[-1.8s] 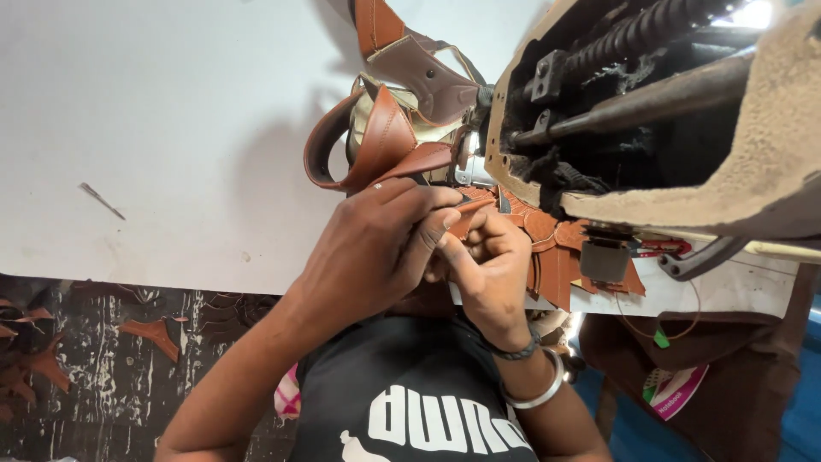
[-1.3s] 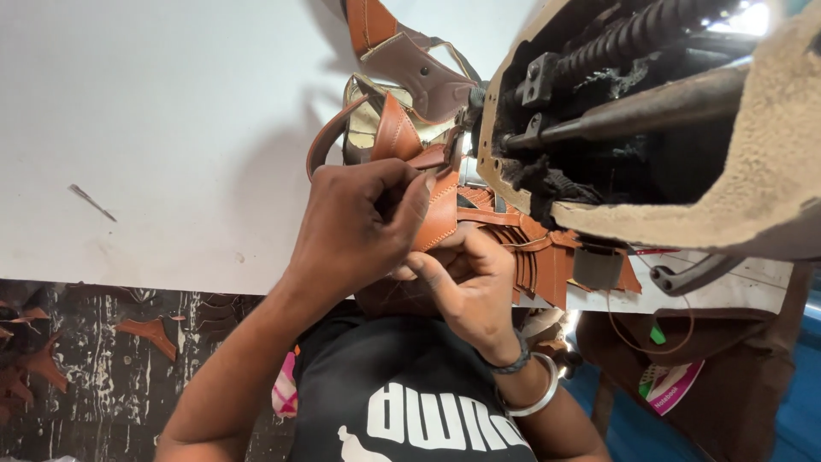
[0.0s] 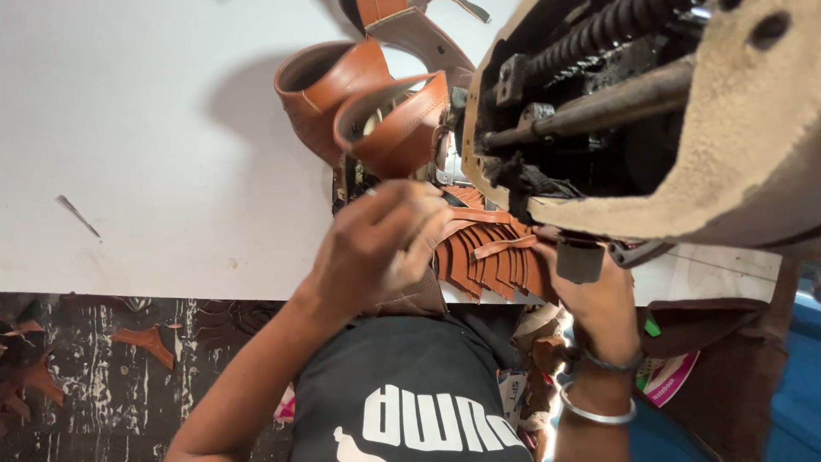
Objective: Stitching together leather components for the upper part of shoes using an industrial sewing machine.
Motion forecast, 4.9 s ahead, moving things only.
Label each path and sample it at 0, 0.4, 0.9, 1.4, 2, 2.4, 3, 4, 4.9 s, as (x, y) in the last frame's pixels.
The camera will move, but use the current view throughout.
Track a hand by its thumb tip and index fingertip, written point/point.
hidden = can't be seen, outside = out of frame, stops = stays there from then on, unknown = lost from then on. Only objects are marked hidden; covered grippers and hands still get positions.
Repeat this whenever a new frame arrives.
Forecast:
brown leather shoe upper: hidden (466, 328) (344, 136) (344, 81) (349, 26) (314, 66) (393, 177) (428, 201) (432, 122)
left hand: (446, 222)/(442, 216) (468, 259)/(492, 233) (430, 209)/(433, 209) (415, 167)/(415, 155) (429, 114)/(421, 120) (415, 111)/(416, 128) (476, 303)/(450, 283) (430, 180)/(424, 177) (435, 91)/(427, 104)
right hand: (541, 248)/(545, 231) (545, 364)/(576, 335) (441, 241)/(469, 220) (440, 220)/(452, 181) (444, 232)/(446, 212) (391, 257)/(391, 234) (460, 295)/(455, 282) (408, 240)/(399, 250) (404, 199)/(397, 193)

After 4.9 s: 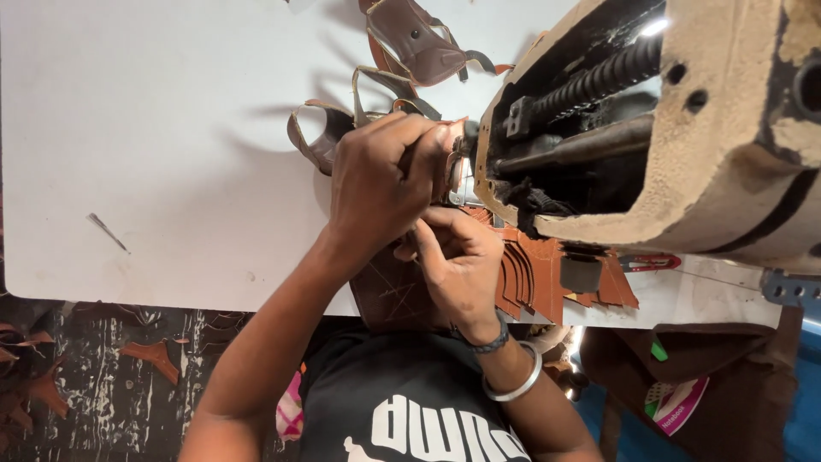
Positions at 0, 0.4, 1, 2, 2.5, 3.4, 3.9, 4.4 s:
brown leather shoe upper: (443, 154) (313, 161) stops
brown leather shoe upper: hidden hidden (459, 290) (370, 100) (371, 46) (416, 200) (435, 215) (433, 195)
left hand: (446, 128)/(438, 139) (445, 222)/(442, 201) (467, 275)/(482, 239) (436, 171)/(432, 157) (438, 117)/(431, 110) (454, 323)/(454, 280) (434, 199)/(432, 197) (435, 173)/(435, 176)
right hand: (416, 222)/(409, 215) (514, 254)/(538, 250) (539, 333)/(536, 297) (452, 239)/(460, 208) (432, 250)/(436, 224) (472, 301)/(460, 279) (432, 254)/(420, 264) (409, 253)/(408, 263)

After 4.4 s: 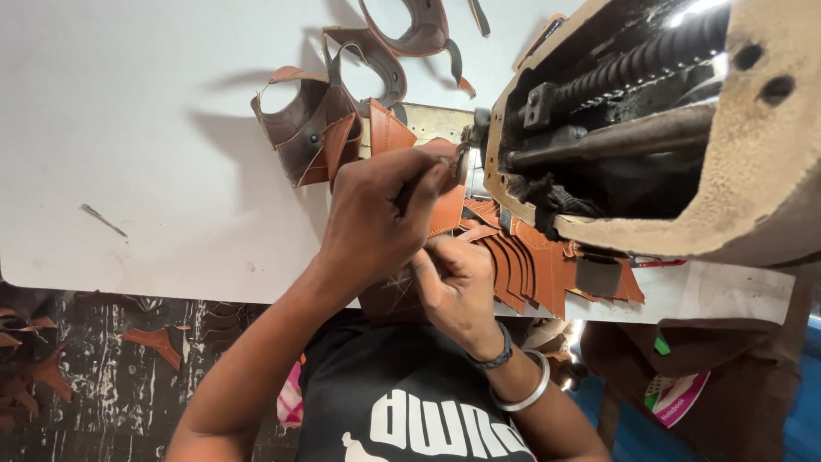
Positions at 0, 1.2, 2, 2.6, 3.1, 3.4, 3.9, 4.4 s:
brown leather shoe upper: (443, 193) (448, 125) stops
brown leather shoe upper: hidden (499, 307) (370, 125) (377, 74) (377, 24) (340, 216) (364, 206) (412, 208)
left hand: (443, 167)/(443, 170) (472, 289)/(503, 241) (437, 204)/(404, 161) (443, 169)/(416, 134) (442, 109)/(407, 55) (393, 218)/(429, 209) (574, 399)/(568, 385) (473, 289)/(474, 277)
right hand: (414, 248)/(413, 258) (570, 345)/(575, 320) (456, 257)/(472, 220) (459, 230)/(463, 205) (450, 234)/(448, 215) (377, 334)/(374, 257) (339, 307)/(342, 268) (488, 266)/(491, 258)

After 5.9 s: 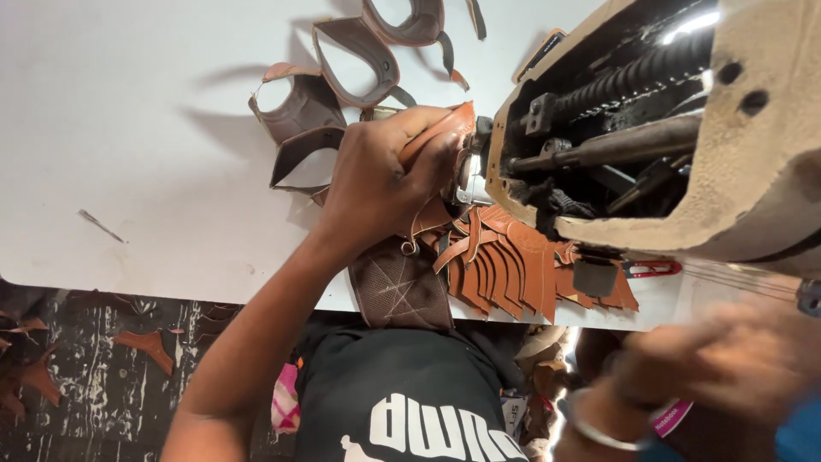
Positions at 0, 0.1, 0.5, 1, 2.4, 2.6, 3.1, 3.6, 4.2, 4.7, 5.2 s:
brown leather shoe upper: (298, 103) (298, 103) (298, 103) (298, 103) (298, 103) (294, 96) outside (233, 7) hidden hidden hidden
brown leather shoe upper: (305, 159) (305, 159) (305, 159) (305, 159) (305, 159) (292, 139) (240, 30) (245, 53) stops
brown leather shoe upper: hidden hidden hidden hidden hidden hidden (302, 89) (379, 37) stops
brown leather shoe upper: (439, 139) (443, 144) (438, 144) (439, 180) (436, 88) stops
brown leather shoe upper: hidden hidden hidden hidden hidden hidden (594, 317) (370, 175) (381, 99) (393, 38) (390, 220)
brown leather shoe upper: (357, 62) (357, 62) (357, 62) (357, 62) (357, 62) (357, 62) (324, 7) (327, 16) hidden hidden hidden
left hand: (452, 136)/(453, 119) (456, 140)/(457, 119) (451, 133)/(454, 119) (449, 149)/(461, 135) (426, 256)/(356, 142) (378, 236)/(359, 132) (303, 152)/(313, 66) (456, 261)/(456, 240) (441, 188)/(440, 174) (451, 129)/(445, 125) (462, 262)/(490, 288)

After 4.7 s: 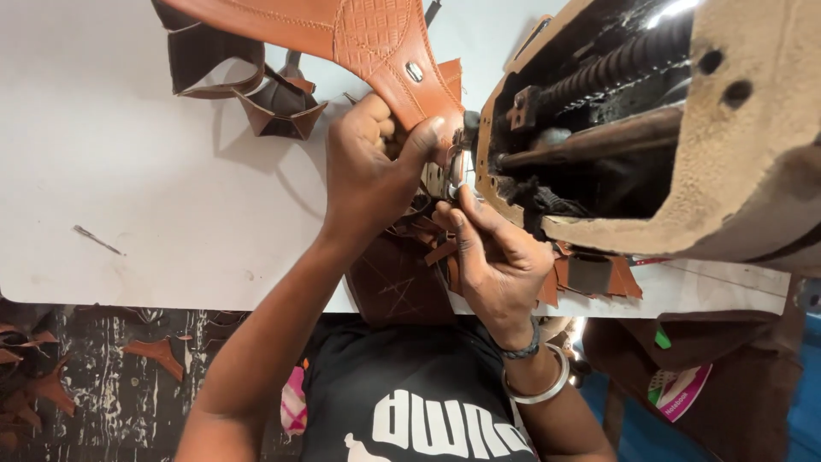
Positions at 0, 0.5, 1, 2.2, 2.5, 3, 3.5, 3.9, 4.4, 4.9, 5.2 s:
brown leather shoe upper: (375, 32) (382, 219) (407, 202) (437, 132) (406, 86) stops
brown leather shoe upper: hidden hidden hidden hidden hidden (488, 278) (364, 145) (361, 102) (375, 39) (381, 227) (412, 216)
left hand: (438, 122)/(431, 119) (454, 258)/(485, 284) (449, 280)/(448, 270) (434, 118)/(433, 137) (419, 172)/(409, 156) (463, 264)/(474, 236) (426, 199)/(422, 211) (431, 180)/(423, 175) (435, 119)/(427, 123) (404, 219)/(442, 240) (479, 314)/(480, 309)
right hand: (458, 215)/(462, 190) (405, 267)/(357, 270) (452, 271)/(451, 277) (433, 217)/(426, 207) (503, 239)/(507, 223) (531, 283)/(535, 276) (443, 277)/(469, 221) (442, 241)/(457, 210) (459, 225)/(464, 200) (389, 318)/(371, 257) (449, 335)/(418, 259)

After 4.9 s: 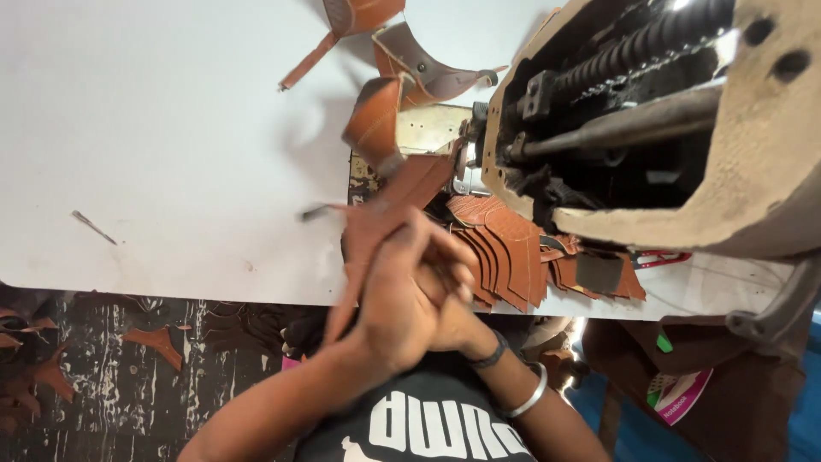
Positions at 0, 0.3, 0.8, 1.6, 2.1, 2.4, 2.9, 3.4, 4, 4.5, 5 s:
brown leather shoe upper: (382, 218) (414, 207) (421, 177) (444, 200) (452, 131) (437, 131) stops
brown leather shoe upper: hidden hidden hidden hidden hidden hidden (491, 295) (368, 121) (380, 66) (357, 34) (357, 29)
left hand: (406, 212)/(443, 235) (479, 311)/(480, 306) (455, 254)/(456, 242) (440, 177)/(425, 195) (453, 109)/(431, 136) (442, 191)/(438, 182) (450, 269)/(480, 243) (421, 198)/(420, 194) (441, 154)/(436, 142) (440, 112)/(425, 104) (445, 121)/(420, 90)
right hand: (388, 312)/(371, 250) (447, 331)/(419, 254) (444, 255)/(427, 240) (417, 252)/(413, 258) (432, 212)/(427, 198) (487, 227)/(502, 205) (524, 314)/(545, 313) (455, 254)/(472, 216) (457, 225)/(463, 198) (448, 247)/(453, 220) (800, 288)/outside

